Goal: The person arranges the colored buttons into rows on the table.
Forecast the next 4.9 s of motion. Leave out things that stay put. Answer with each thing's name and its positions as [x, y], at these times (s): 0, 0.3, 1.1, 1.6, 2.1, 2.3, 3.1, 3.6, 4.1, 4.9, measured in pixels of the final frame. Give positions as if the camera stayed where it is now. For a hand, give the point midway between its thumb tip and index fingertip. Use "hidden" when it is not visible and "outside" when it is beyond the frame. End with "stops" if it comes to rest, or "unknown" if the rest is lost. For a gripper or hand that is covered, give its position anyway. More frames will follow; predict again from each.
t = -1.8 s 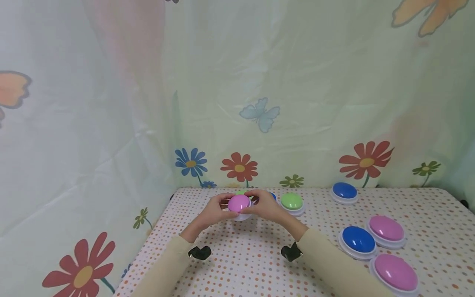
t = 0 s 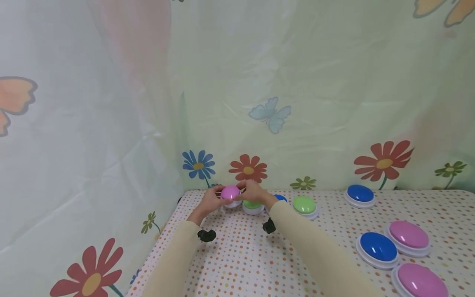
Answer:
left hand: [240, 194] [240, 195] [240, 197] [240, 198] [240, 199] [240, 199] [239, 198] [235, 190] [263, 191] [329, 209]

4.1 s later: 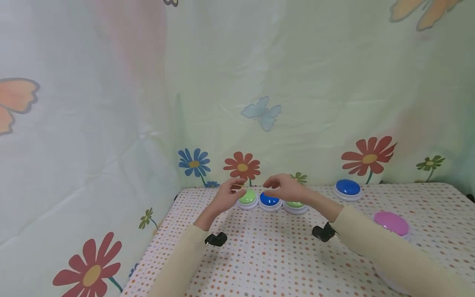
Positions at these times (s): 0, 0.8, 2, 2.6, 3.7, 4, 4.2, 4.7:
blue dome button: [363, 237] [363, 237] [362, 237] [362, 237] [330, 226] [318, 224] [312, 223] [304, 226]
left hand: [256, 186] [317, 202] [358, 232] [367, 236] [336, 225] [325, 222] [319, 222] [310, 224]
right hand: [274, 191] [331, 198] [379, 233] [377, 237] [345, 226] [333, 223] [326, 223] [317, 224]

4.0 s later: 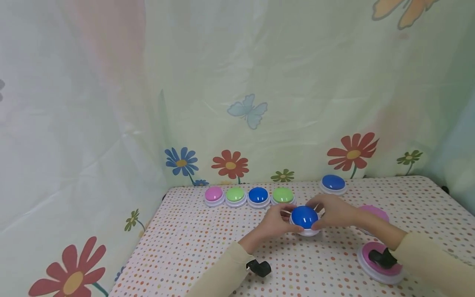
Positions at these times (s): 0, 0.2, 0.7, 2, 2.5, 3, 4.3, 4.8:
blue dome button: [304, 219] [299, 219] [291, 222] [286, 219] stops
left hand: [311, 218] [305, 218] [297, 220] [291, 217] [292, 217] [292, 217] [289, 211] [324, 224]
right hand: [318, 218] [312, 218] [304, 220] [299, 217] [299, 217] [299, 217] [314, 213] [361, 227]

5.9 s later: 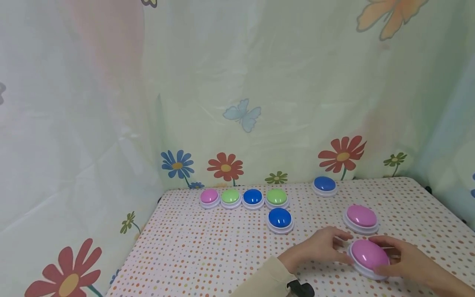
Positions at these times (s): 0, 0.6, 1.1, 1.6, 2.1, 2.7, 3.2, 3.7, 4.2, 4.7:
pink dome button: [369, 257] [362, 253] [340, 244] [313, 234] [288, 223] [265, 213] [253, 211] stops
left hand: [362, 248] [365, 249] [344, 241] [318, 232] [293, 221] [270, 210] [259, 209] [258, 210] stops
right hand: [379, 252] [375, 252] [352, 242] [325, 231] [299, 221] [276, 209] [264, 208] [263, 210] stops

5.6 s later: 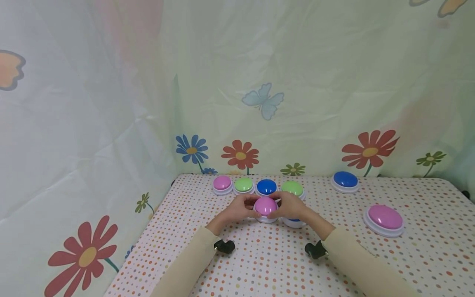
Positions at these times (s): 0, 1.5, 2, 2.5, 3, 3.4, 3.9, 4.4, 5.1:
left hand: [273, 206] [272, 200] [293, 188] [323, 193] [352, 203] [370, 212] [383, 216] [386, 217] [390, 218]
right hand: [278, 207] [280, 197] [303, 189] [349, 196] [386, 203] [402, 209] [406, 217] [406, 219] [402, 220]

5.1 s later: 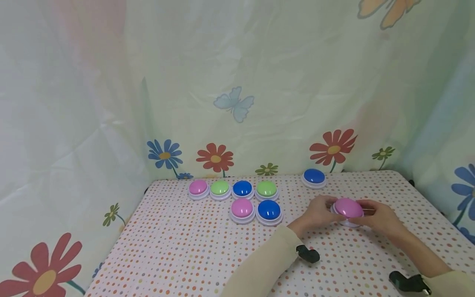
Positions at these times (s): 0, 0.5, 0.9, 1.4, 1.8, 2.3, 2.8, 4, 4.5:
pink dome button: [348, 210] [343, 210] [330, 205] [299, 200] [270, 197] [241, 197] [221, 199] [216, 206] [216, 207]
left hand: [352, 209] [346, 208] [335, 203] [304, 198] [276, 196] [248, 195] [229, 197] [223, 204] [224, 205]
right hand: [363, 210] [356, 209] [343, 203] [312, 197] [284, 194] [255, 195] [235, 197] [229, 203] [229, 205]

